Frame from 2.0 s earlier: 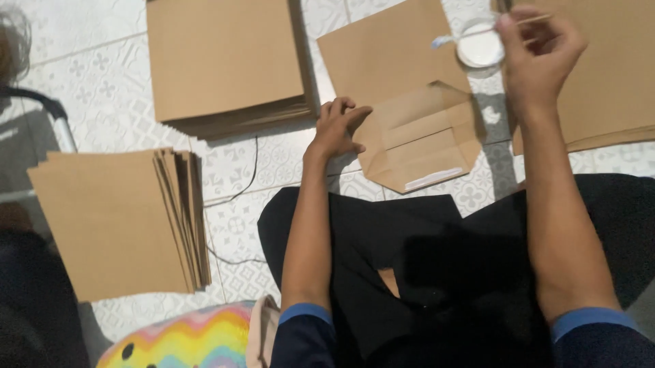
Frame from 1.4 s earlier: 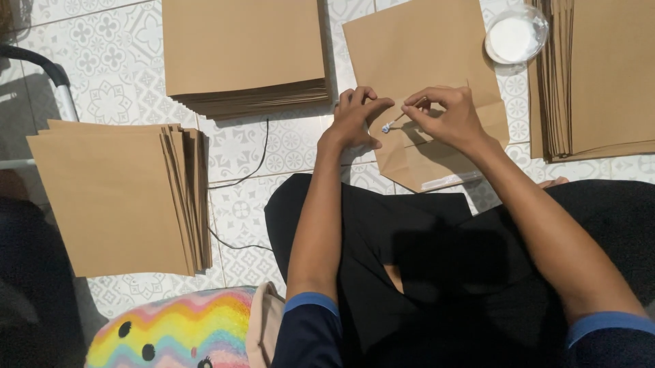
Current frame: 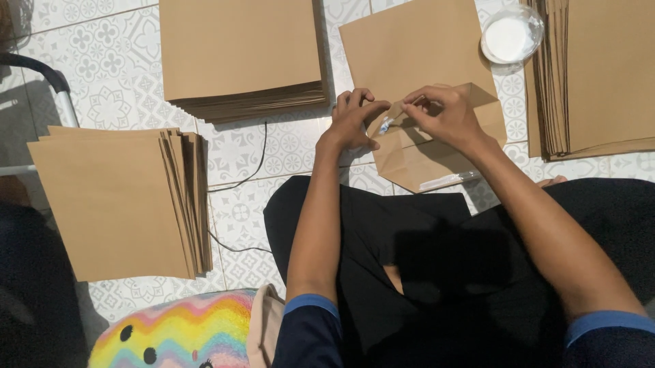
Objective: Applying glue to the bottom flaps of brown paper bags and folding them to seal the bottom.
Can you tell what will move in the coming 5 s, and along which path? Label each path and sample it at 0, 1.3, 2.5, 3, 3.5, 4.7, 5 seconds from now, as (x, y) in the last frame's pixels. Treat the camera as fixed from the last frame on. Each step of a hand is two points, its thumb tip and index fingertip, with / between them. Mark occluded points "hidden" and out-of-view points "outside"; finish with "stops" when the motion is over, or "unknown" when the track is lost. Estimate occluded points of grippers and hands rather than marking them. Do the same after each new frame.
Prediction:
brown paper bag: (421, 82) (414, 81) (415, 76) (408, 76) stops
thin glue brush with blue tip: (407, 111) (616, 11) (544, 24) (533, 35) (487, 63) (499, 68) (493, 68)
left hand: (377, 149)/(389, 109) (429, 133)/(439, 113) (428, 138)/(438, 108) (428, 140)/(433, 103) stops
right hand: (409, 106)/(407, 104) outside (551, 20)/(553, 14) (552, 27)/(561, 26) (497, 51)/(501, 55) (518, 51)/(516, 54) (505, 55)/(504, 57)

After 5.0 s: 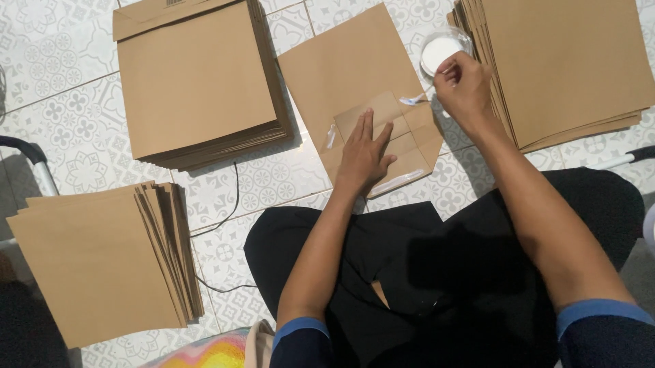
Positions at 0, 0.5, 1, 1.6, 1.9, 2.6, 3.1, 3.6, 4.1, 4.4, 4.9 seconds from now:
brown paper bag: (359, 99) (352, 88) (352, 89) (349, 88) (350, 84) (345, 78) stops
thin glue brush with blue tip: (434, 86) (482, 44) (477, 48) (476, 48) (541, 32) (426, 118) stops
left hand: (392, 157)/(390, 123) (375, 147)/(380, 120) (374, 149)/(380, 123) (374, 146)/(378, 125) (402, 143)/(391, 124) (403, 155)/(398, 118) stops
right hand: (443, 74)/(442, 76) (492, 37)/(493, 35) (484, 39)/(486, 36) (488, 40)/(488, 38) (572, 19)/(613, 5) (431, 114)/(436, 108) (430, 115)/(433, 111) stops

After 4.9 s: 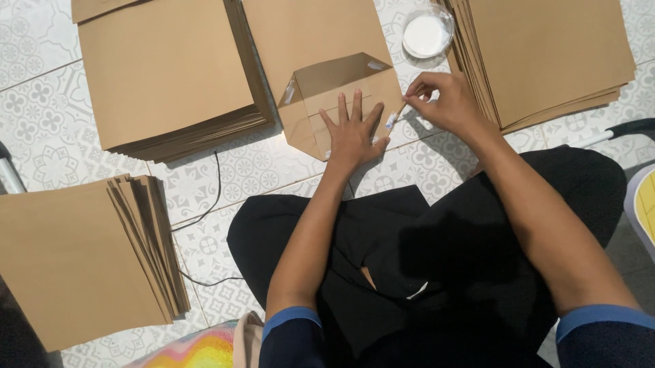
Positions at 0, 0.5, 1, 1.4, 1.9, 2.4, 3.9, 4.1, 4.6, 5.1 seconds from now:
brown paper bag: (325, 59) (325, 61) (334, 63) (337, 62) (339, 57) (345, 56) stops
thin glue brush with blue tip: (405, 103) (479, 18) (455, 32) (463, 26) outside (350, 128) (349, 130) (353, 126) (354, 132) (356, 134)
left hand: (385, 142)/(381, 106) (388, 145)/(381, 106) (302, 152)/(300, 130) (312, 153)/(311, 134) (321, 146)/(317, 123) (319, 139)/(319, 115) stops
right hand: (412, 99)/(409, 94) (489, 11)/(492, 12) (465, 25)/(466, 24) (474, 17)/(477, 16) outside (349, 131)/(351, 127) (351, 132)/(351, 133) (356, 125)/(355, 125) (356, 131)/(353, 130) (355, 134)/(354, 133)

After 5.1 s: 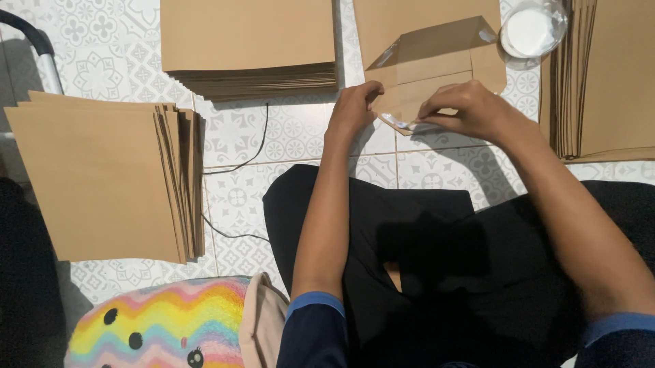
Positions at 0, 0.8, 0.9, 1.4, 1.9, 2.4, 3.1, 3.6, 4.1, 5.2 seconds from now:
thin glue brush with blue tip: (422, 122) outside (575, 8) (547, 23) (568, 37) stops
left hand: (372, 116)/(381, 91) (365, 114)/(379, 94) (371, 109)/(375, 92) (382, 102)/(378, 58) (380, 112)/(374, 95) (383, 115)/(367, 81) (381, 111)/(368, 88) (382, 110)/(369, 87) (379, 107)/(366, 86) (382, 111)/(362, 72)
right hand: (426, 121)/(426, 121) outside/(593, 1) (592, 2)/(599, 4) (542, 28)/(559, 3) (432, 102)/(421, 95) (380, 103)/(366, 88) (402, 110)/(391, 107) (391, 110)/(383, 104) (403, 113)/(394, 110) (378, 100)/(366, 93)

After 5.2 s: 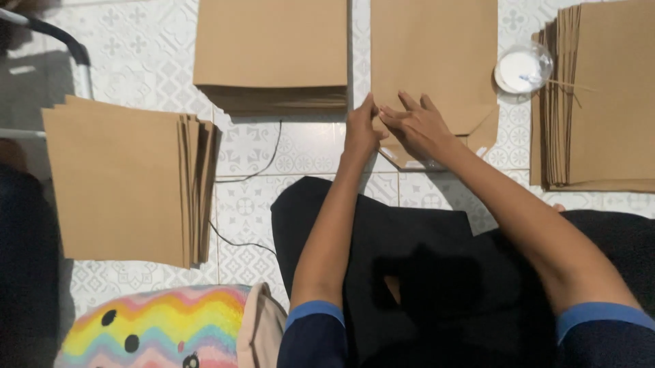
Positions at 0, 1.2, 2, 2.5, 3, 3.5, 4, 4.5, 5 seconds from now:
brown paper bag: (434, 74) (432, 85) (432, 88) (431, 88) (433, 89) (430, 88) (430, 88) (427, 87) (424, 86)
left hand: (391, 137)/(375, 102) (429, 138)/(434, 133) (442, 139)/(446, 136) (441, 140)/(443, 134) (444, 141)/(445, 133) (445, 138)/(444, 134) (444, 141)/(446, 132) (440, 141)/(442, 133) (368, 150)/(384, 127)
right hand: (388, 127)/(377, 120) (480, 120)/(483, 113) (455, 138)/(462, 122) (473, 128)/(477, 119) (447, 150)/(472, 122) (462, 137)/(474, 119) (474, 122)/(477, 114) (450, 140)/(465, 112) (479, 116)/(466, 116)

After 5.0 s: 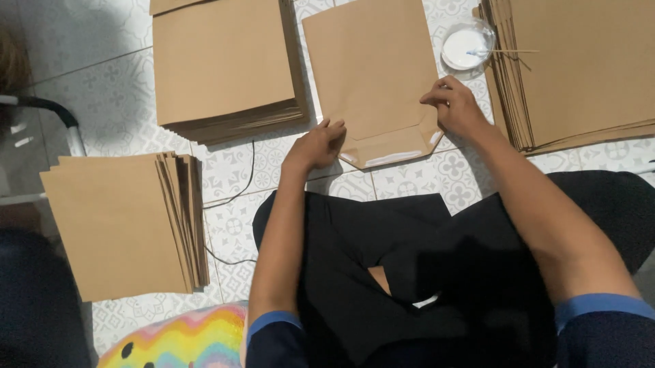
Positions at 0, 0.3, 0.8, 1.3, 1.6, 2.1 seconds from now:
brown paper bag: (374, 82) (373, 79) (366, 65) (371, 67) stops
left hand: (334, 154)/(346, 129) (340, 164)/(342, 125) (348, 146)/(324, 100) (340, 149)/(334, 105) stops
right hand: (434, 99)/(421, 102) (448, 152)/(424, 106) (431, 119)/(428, 97) (442, 115)/(434, 86) (401, 128)/(402, 91) (341, 152)/(330, 112)

